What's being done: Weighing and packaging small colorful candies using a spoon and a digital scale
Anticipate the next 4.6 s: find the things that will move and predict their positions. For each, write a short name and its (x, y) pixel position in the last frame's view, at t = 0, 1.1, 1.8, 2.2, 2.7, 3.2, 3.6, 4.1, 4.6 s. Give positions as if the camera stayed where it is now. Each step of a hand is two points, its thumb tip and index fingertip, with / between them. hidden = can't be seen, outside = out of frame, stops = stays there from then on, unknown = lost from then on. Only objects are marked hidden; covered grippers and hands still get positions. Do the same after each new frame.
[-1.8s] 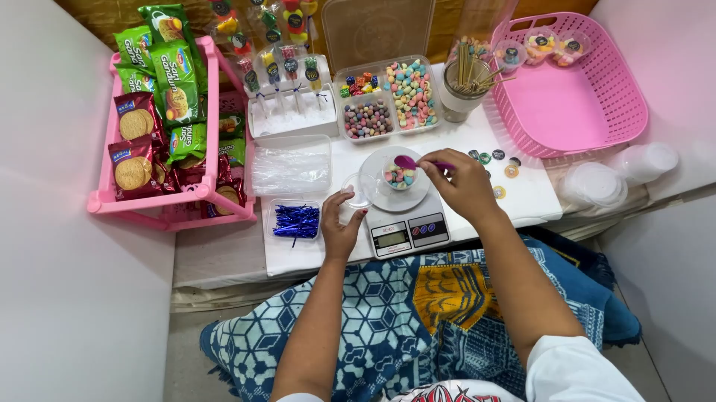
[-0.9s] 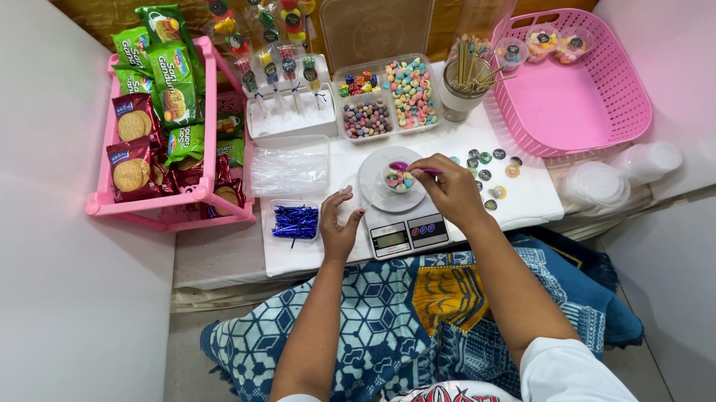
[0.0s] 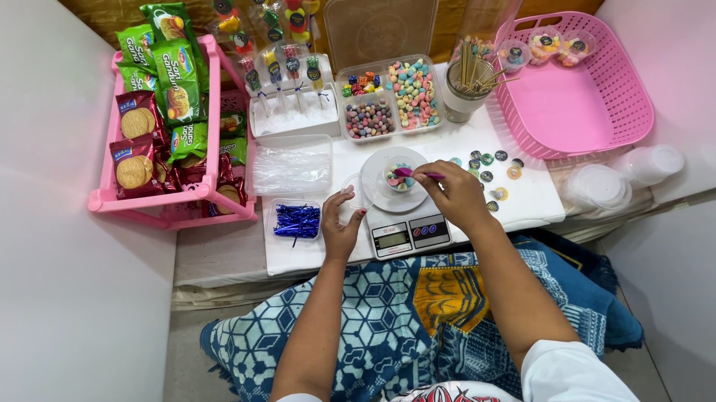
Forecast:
right hand: (416, 175)/(415, 176) (423, 175)/(419, 178) (422, 176)/(419, 179) (430, 165)/(425, 169) (417, 172)/(412, 175) (420, 174)/(415, 180) (414, 178)/(411, 182) (417, 175)/(413, 178) (419, 171)/(414, 176)

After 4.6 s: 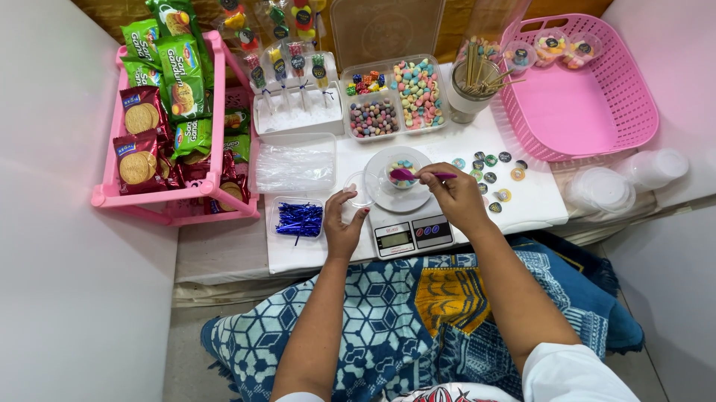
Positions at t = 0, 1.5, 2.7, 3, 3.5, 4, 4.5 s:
purple plastic spoon: (418, 175) (447, 155) (449, 122) (451, 125) (444, 126) (454, 127) (446, 167)
right hand: (423, 172)/(417, 177) (455, 150)/(444, 156) (463, 123)/(456, 119) (467, 127)/(460, 124) (455, 122)/(449, 120) (469, 130)/(463, 125) (457, 160)/(446, 161)

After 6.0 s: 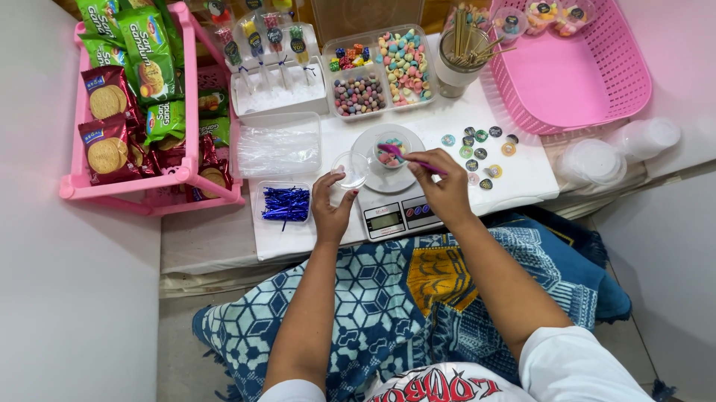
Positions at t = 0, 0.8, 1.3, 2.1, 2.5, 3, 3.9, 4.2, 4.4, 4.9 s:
purple plastic spoon: (411, 160) (415, 159) (420, 156) (415, 152) (415, 156) (420, 160) (422, 151) (420, 152) (421, 155) (434, 148)
right hand: (409, 161)/(405, 156) (414, 160)/(409, 159) (421, 156)/(415, 157) (420, 155)/(414, 156) (417, 159)/(410, 158) (421, 160)/(415, 162) (425, 152)/(417, 154) (423, 154)/(415, 156) (421, 155)/(414, 157) (434, 145)/(426, 148)

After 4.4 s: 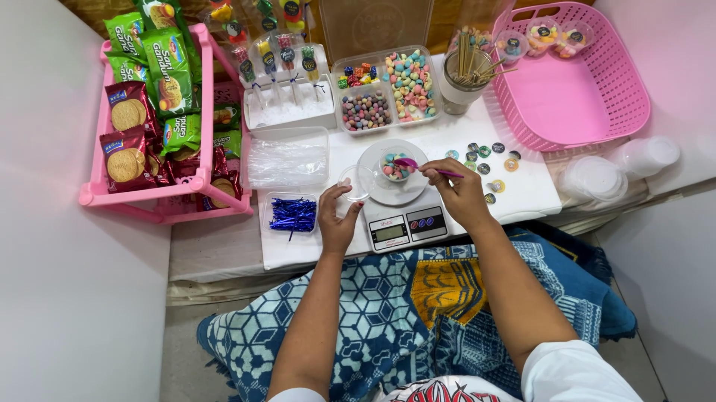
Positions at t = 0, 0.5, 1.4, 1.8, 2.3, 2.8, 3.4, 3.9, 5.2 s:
purple plastic spoon: (425, 169) (438, 162) (466, 149) (443, 116) (438, 111) (452, 116) (433, 159) (430, 166) (423, 166)
right hand: (426, 168)/(419, 170) (439, 159)/(430, 162) (475, 145)/(466, 145) (441, 115)/(437, 112) (446, 107)/(437, 106) (467, 113)/(458, 111) (434, 155)/(427, 156) (433, 161)/(427, 163) (425, 162)/(419, 164)

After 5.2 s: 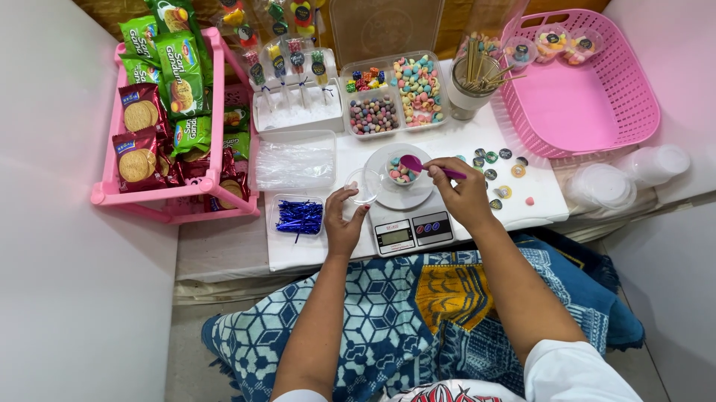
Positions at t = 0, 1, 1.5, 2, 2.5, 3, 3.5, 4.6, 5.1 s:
purple plastic spoon: (430, 169) (425, 173) (442, 127) (405, 102) (400, 88) (424, 108) (421, 94) (428, 117) (428, 117)
left hand: (370, 204)/(357, 193) (371, 205)/(359, 195) (371, 203)/(359, 193) (369, 203)/(357, 193) (368, 204)/(356, 194) (370, 202)/(358, 192) (371, 202)/(358, 191) (373, 208)/(353, 188) (386, 205)/(337, 179)
right hand: (432, 165)/(426, 167) (426, 178)/(423, 175) (439, 132)/(437, 127) (405, 108)/(402, 109) (400, 92)/(394, 94) (423, 111)/(421, 113) (421, 103)/(417, 96) (433, 171)/(424, 147) (420, 191)/(420, 165)

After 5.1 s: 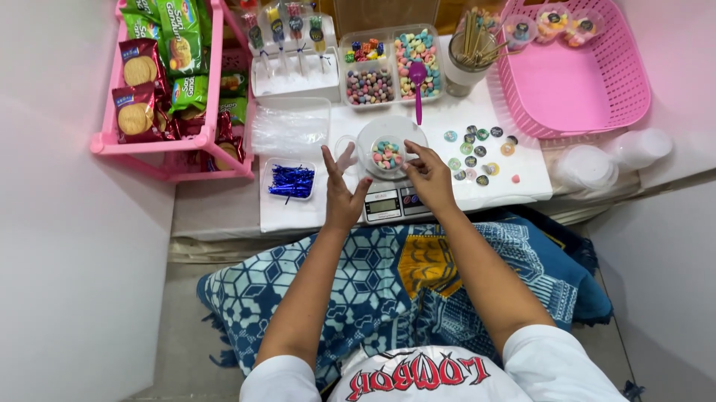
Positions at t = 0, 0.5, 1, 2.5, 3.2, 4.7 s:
small clear plastic cup of pastel candies: (387, 154) (390, 158) (391, 161) (399, 186) (402, 183) (392, 168)
small clear round lid: (348, 155) (388, 155) (389, 158) (399, 181) (402, 178) (392, 165)
left hand: (369, 177)/(323, 147) (388, 179)/(386, 162) (389, 173)/(368, 146) (390, 167)/(397, 171) (396, 173)/(405, 170) (374, 150)/(376, 149)
right hand: (404, 166)/(405, 141) (415, 155)/(408, 143) (403, 162)/(406, 151) (409, 166)/(398, 172) (407, 164)/(401, 168) (400, 166)/(402, 150)

